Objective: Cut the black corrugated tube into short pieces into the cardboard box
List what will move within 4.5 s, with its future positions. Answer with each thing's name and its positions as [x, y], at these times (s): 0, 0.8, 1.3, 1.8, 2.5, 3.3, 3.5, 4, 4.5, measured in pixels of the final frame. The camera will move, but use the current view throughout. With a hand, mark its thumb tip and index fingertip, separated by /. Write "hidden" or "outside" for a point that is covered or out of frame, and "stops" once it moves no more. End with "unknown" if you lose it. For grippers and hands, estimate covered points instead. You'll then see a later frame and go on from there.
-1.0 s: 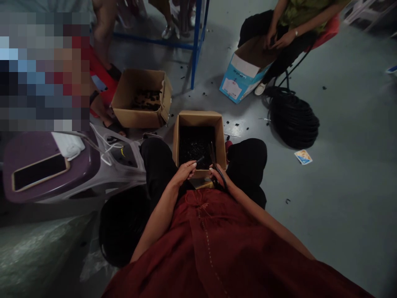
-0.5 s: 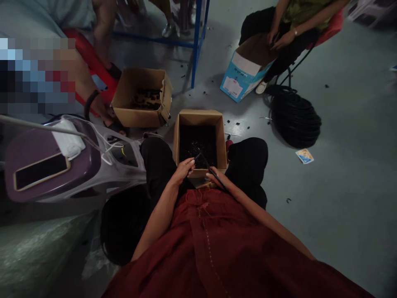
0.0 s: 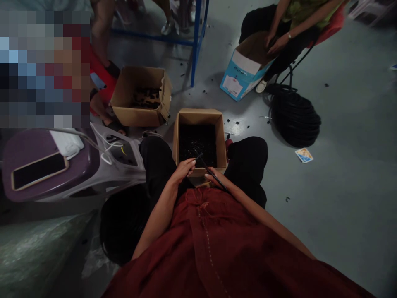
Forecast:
black scissors: [208, 168] [207, 168] [208, 169] [207, 168] [210, 166] [211, 162] [215, 158] [215, 155] [211, 165]
black corrugated tube: [198, 157] [199, 160] [198, 159] [197, 159] [198, 162] [203, 172] [203, 168] [204, 160] [199, 154]
left hand: [197, 161]/[198, 159] [198, 163]/[200, 164] [197, 163]/[199, 163] [196, 162]/[198, 162] [197, 163]/[199, 163] [205, 177]/[209, 169] [201, 175]/[205, 170] [200, 162]/[202, 160] [196, 158]/[196, 155]
right hand: [205, 175]/[204, 171] [205, 175]/[206, 174] [205, 174]/[206, 174] [205, 175]/[206, 174] [205, 171]/[208, 171] [206, 169]/[207, 165] [208, 164]/[210, 160] [208, 158]/[211, 155] [206, 170]/[208, 168]

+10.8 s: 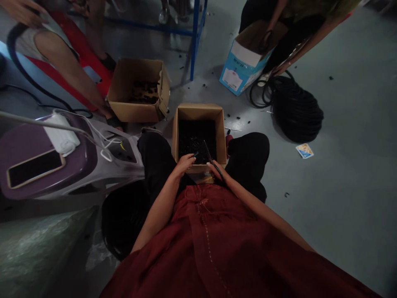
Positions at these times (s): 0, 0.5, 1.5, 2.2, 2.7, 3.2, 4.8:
black scissors: [208, 164] [208, 163] [206, 165] [206, 166] [206, 166] [212, 161] [222, 157]
black corrugated tube: [196, 154] [196, 153] [196, 155] [198, 157] [196, 156] [196, 157] [194, 169]
left hand: [196, 159]/[198, 156] [195, 157]/[195, 156] [197, 158]/[196, 157] [198, 159]/[197, 159] [197, 158]/[196, 157] [198, 159]/[196, 158] [185, 183]/[183, 172]

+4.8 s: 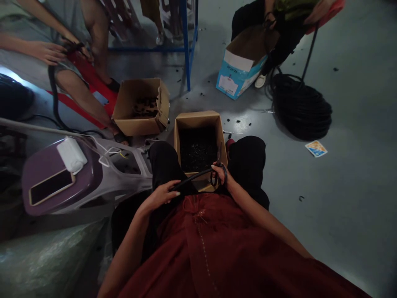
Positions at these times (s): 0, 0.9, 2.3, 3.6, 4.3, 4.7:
black scissors: [219, 165] [217, 169] [214, 166] hidden [211, 168] [206, 169]
black corrugated tube: [191, 178] [167, 170] [202, 178] [203, 177] [195, 164] [191, 160]
left hand: [180, 193]/[180, 182] [146, 207]/[138, 199] [200, 183]/[203, 177] [199, 181]/[201, 178] [193, 169]/[195, 167] [189, 166]/[189, 162]
right hand: [211, 165]/[214, 164] [209, 169]/[213, 167] [205, 172]/[209, 169] unknown

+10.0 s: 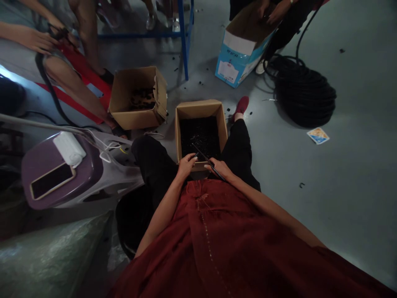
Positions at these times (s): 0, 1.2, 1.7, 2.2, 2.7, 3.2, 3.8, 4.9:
black scissors: [209, 162] [216, 152] [218, 155] [221, 157] [221, 156] [221, 157] [218, 157] [222, 153]
black corrugated tube: [196, 155] [205, 163] [208, 165] stops
left hand: [197, 158]/[197, 155] [204, 170]/[208, 160] [205, 168]/[207, 166] stops
right hand: [206, 166]/[208, 164] [209, 160]/[211, 155] [212, 162]/[214, 157] [214, 159]/[216, 159] [214, 159]/[217, 159] [213, 159]/[216, 158] [210, 161]/[212, 160] [213, 158]/[216, 154]

